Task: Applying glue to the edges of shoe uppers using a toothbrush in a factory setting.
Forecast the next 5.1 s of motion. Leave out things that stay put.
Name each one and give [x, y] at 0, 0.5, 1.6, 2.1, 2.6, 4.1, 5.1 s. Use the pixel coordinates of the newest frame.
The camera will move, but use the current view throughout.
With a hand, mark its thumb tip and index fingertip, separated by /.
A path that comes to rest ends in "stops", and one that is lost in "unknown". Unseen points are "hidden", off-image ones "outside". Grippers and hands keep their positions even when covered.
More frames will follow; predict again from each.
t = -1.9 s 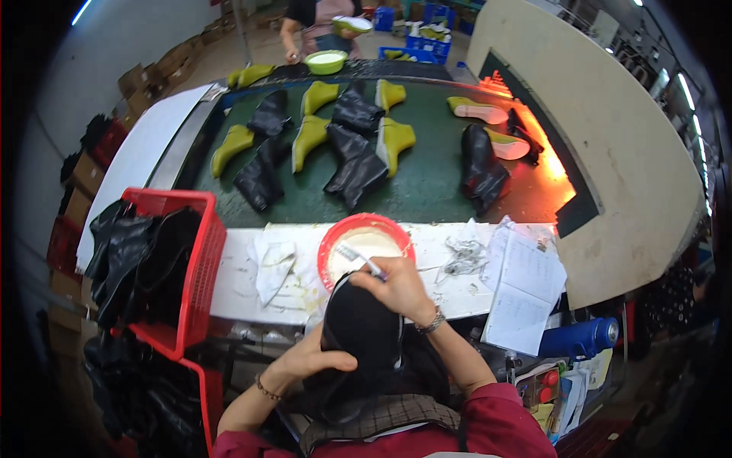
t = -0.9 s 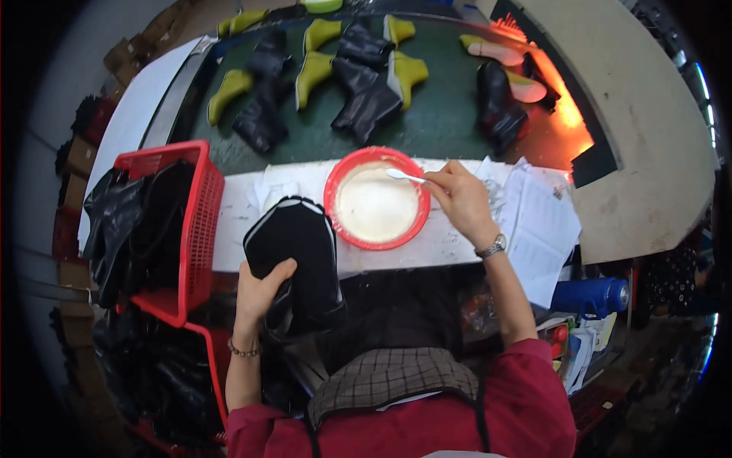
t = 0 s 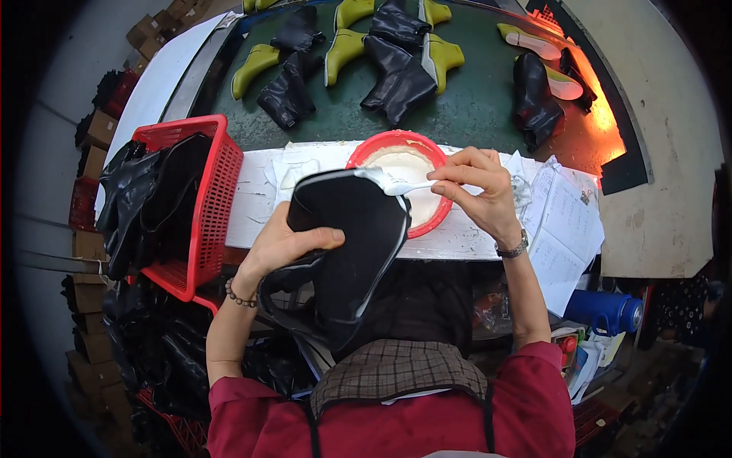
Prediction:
white and purple toothbrush: [426, 185] [418, 189] [435, 175] [441, 177] [431, 195] [451, 195] [381, 169]
black leather boot upper: [345, 252] [320, 179] [325, 153] [358, 157] [352, 132] [321, 214] [402, 269]
left hand: [340, 231]/[339, 222] [304, 160]/[304, 155] [319, 212]/[290, 166] [344, 226]/[325, 174] [343, 195]/[308, 145] [268, 253]/[279, 224] [340, 278]/[356, 264]
right hand: [436, 192]/[435, 178] [422, 204]/[423, 190] [441, 183]/[448, 167] [452, 186]/[453, 176] [445, 204]/[445, 187] [458, 198]/[458, 184] [407, 171]/[401, 157]

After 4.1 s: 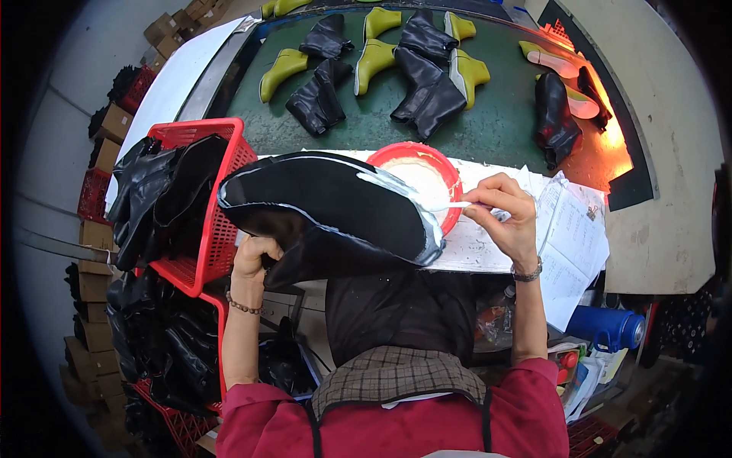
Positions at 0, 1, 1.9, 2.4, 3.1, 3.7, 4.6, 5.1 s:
white and purple toothbrush: [455, 205] [389, 178] [483, 160] [484, 169] [493, 158] [515, 143] [404, 168] [442, 175]
black leather boot upper: [329, 220] [406, 277] [251, 38] [250, 58] [268, 61] stops
black leather boot upper: [144, 200] [144, 200] [144, 200] [144, 200] [144, 200] [144, 184] [324, 306] [337, 283]
left hand: [276, 254]/[288, 227] [345, 282]/[362, 270] [257, 52]/[254, 52] [234, 74]/[223, 75] [179, 76]/[169, 93] [105, 178]/[97, 179] [270, 297]/[300, 277] [352, 274]/[349, 249]
right hand: [462, 208]/[463, 195] [413, 180]/[408, 167] [481, 172]/[479, 168] [482, 180]/[479, 176] [489, 169]/[485, 165] [510, 150]/[503, 145] [377, 229]/[374, 218] [447, 190]/[450, 180]

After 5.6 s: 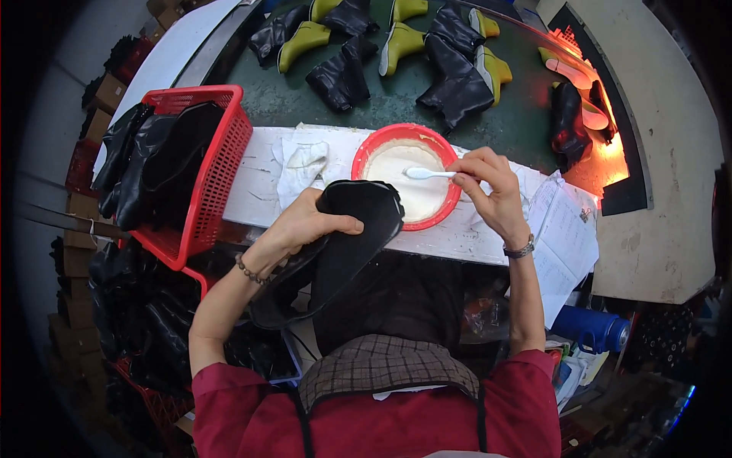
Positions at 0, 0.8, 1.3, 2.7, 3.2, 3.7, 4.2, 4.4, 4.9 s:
white and purple toothbrush: [441, 174] [420, 143] [378, 178] [311, 240] [443, 185] [464, 133] [445, 186] [428, 199] [442, 182]
black leather boot upper: [337, 246] [336, 133] [350, 113] [337, 139] [339, 140] [374, 172] [374, 112] [366, 103] [300, 123]
left hand: [359, 226]/[357, 217] [314, 93]/[313, 86] [350, 202]/[316, 93] [328, 216]/[304, 172] [311, 203]/[297, 164] [340, 232]/[331, 190] [348, 176]/[321, 134] [350, 162]/[318, 126] [271, 194]/[236, 136]
right hand: [454, 182]/[453, 172] [373, 182]/[382, 150] [364, 180]/[363, 157] [318, 222]/[314, 194] [448, 188]/[455, 190] [476, 148]/[479, 138] [454, 196]/[460, 179] [447, 206]/[449, 189] [454, 186]/[458, 184]

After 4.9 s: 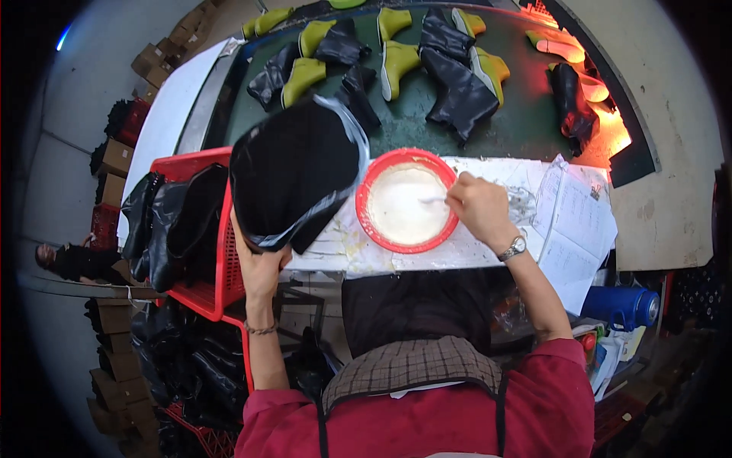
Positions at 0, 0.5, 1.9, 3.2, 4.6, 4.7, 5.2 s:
white and purple toothbrush: [440, 199] [413, 162] [429, 167] [444, 177] [489, 163] [475, 163] [408, 164]
black leather boot upper: [297, 174] [320, 227] [343, 240] [347, 237] [247, 137] stops
black leather boot upper: [189, 222] [189, 222] [189, 222] [189, 222] [189, 222] [189, 231] [269, 222]
left hand: [286, 246]/[242, 200] [273, 301]/[287, 251] [291, 311]/[310, 275] [302, 310]/[322, 288] [191, 233]/[166, 213] [172, 258]/[168, 247] [192, 243]/[194, 226]
right hand: [452, 201]/[456, 198] [432, 164]/[429, 150] [442, 169]/[441, 156] [446, 180]/[444, 167] [488, 181]/[485, 180] [477, 182]/[475, 176] [382, 188]/[374, 146]

